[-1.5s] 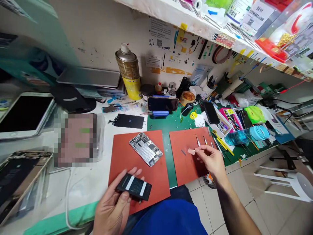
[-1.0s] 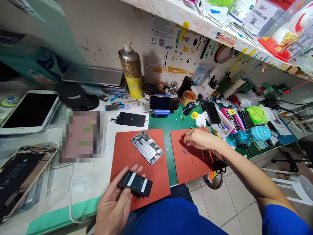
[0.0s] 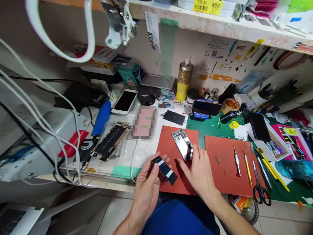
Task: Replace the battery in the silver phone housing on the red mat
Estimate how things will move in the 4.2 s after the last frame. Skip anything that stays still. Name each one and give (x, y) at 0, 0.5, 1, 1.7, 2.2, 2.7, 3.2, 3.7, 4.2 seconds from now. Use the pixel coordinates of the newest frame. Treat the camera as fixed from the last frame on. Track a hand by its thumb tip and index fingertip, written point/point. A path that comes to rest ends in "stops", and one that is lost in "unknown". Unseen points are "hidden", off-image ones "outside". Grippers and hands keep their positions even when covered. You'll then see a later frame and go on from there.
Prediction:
black phone battery with white adhesive strips: (165, 170) (162, 181) (179, 175) (179, 173) (191, 176) (194, 173) (185, 179) (180, 175) (179, 175)
open silver phone housing: (183, 144) (179, 157) stops
left hand: (158, 162)/(158, 154) (154, 172)/(157, 161) (165, 171)/(168, 160) (172, 176)/(180, 170) (174, 168)/(178, 145) (174, 167)/(176, 154) (173, 180)/(182, 177) (182, 177)/(183, 176) (186, 173)/(187, 175)
right hand: (181, 158)/(192, 143) (186, 169)/(187, 152) (193, 186)/(191, 183) (187, 184)/(192, 171) (193, 181)/(191, 178) (192, 176)/(196, 167) (187, 182)/(187, 162) (191, 172)/(186, 173) (189, 172)/(186, 181)

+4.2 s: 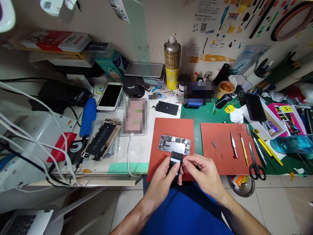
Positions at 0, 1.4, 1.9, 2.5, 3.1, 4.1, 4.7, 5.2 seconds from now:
black phone battery with white adhesive strips: (175, 164) (185, 174) (129, 164) (118, 146) (111, 158) stops
left hand: (181, 162)/(183, 164) (179, 176)/(180, 174) (143, 168)/(149, 161) (117, 143)/(128, 139) (114, 158)/(120, 157) (112, 159)/(119, 156) (112, 159)/(120, 157) (112, 160)/(117, 157)
right hand: (184, 161)/(182, 170) (187, 180)/(184, 169) (172, 151)/(170, 152) (149, 139)/(142, 123) (138, 154)/(134, 152) (138, 143)/(134, 142) (128, 142)/(127, 140) (146, 136)/(140, 136)

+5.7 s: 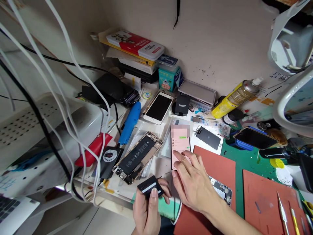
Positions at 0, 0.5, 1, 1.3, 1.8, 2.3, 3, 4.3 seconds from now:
right hand: (175, 172)/(173, 169) (190, 164)/(187, 163) (178, 170)/(175, 167) (181, 163)/(179, 160) (188, 181)/(184, 181) (186, 178)/(184, 173) (188, 191)/(181, 187) (188, 180)/(184, 175)

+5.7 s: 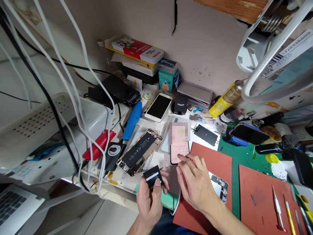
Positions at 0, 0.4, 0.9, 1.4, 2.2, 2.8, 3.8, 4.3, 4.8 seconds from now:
black phone battery with white adhesive strips: (153, 178) (153, 177) (153, 178) (154, 178) (154, 177) (154, 176) (231, 229) (213, 188) (211, 186)
left hand: (157, 180)/(160, 179) (156, 181)/(158, 180) (157, 181)/(159, 178) (158, 181)/(160, 178) (157, 180)/(159, 180) (158, 179)/(160, 178) (221, 232)/(230, 217) (186, 199)/(200, 187) (191, 201)/(203, 189)
right hand: (180, 170)/(176, 168) (189, 164)/(185, 163) (181, 165)/(178, 163) (186, 168)/(182, 167) (190, 168)/(189, 168) (184, 164)/(183, 160) outside/(240, 230) (223, 200)/(223, 189) (222, 196)/(222, 186)

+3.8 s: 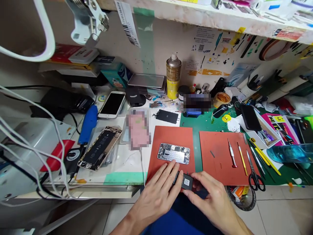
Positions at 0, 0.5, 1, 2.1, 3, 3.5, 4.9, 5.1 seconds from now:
black phone battery with white adhesive strips: (181, 180) (174, 157) (173, 157) (172, 155) (172, 164) (173, 166) stops
open silver phone housing: (174, 154) (174, 154) (171, 151) (172, 149) (173, 160) (174, 163) stops
left hand: (174, 185)/(182, 173) (151, 174)/(161, 160) (157, 174)/(166, 162) (159, 172)/(169, 158) (177, 160)/(171, 154) (179, 165)/(172, 157) (185, 165)/(176, 159) (186, 166)/(176, 158)
right hand: (187, 189)/(189, 178) (182, 163)/(182, 155) (182, 161)/(181, 154) (182, 162)/(182, 151) (183, 170)/(186, 158) (185, 169)/(184, 167) (189, 168)/(186, 167) (188, 169)/(187, 168)

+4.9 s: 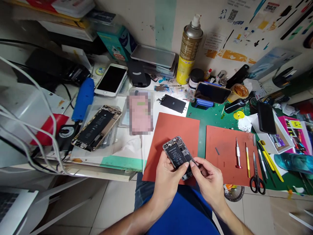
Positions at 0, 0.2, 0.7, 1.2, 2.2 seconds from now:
left hand: (190, 160)/(179, 152) (190, 162)/(179, 150) (189, 161)/(180, 151) (189, 161)/(180, 152) (174, 148)/(177, 145)
right hand: (192, 164)/(188, 161) (191, 164)/(189, 162) (191, 163)/(188, 163) (190, 162)/(186, 164) (178, 166)/(178, 161)

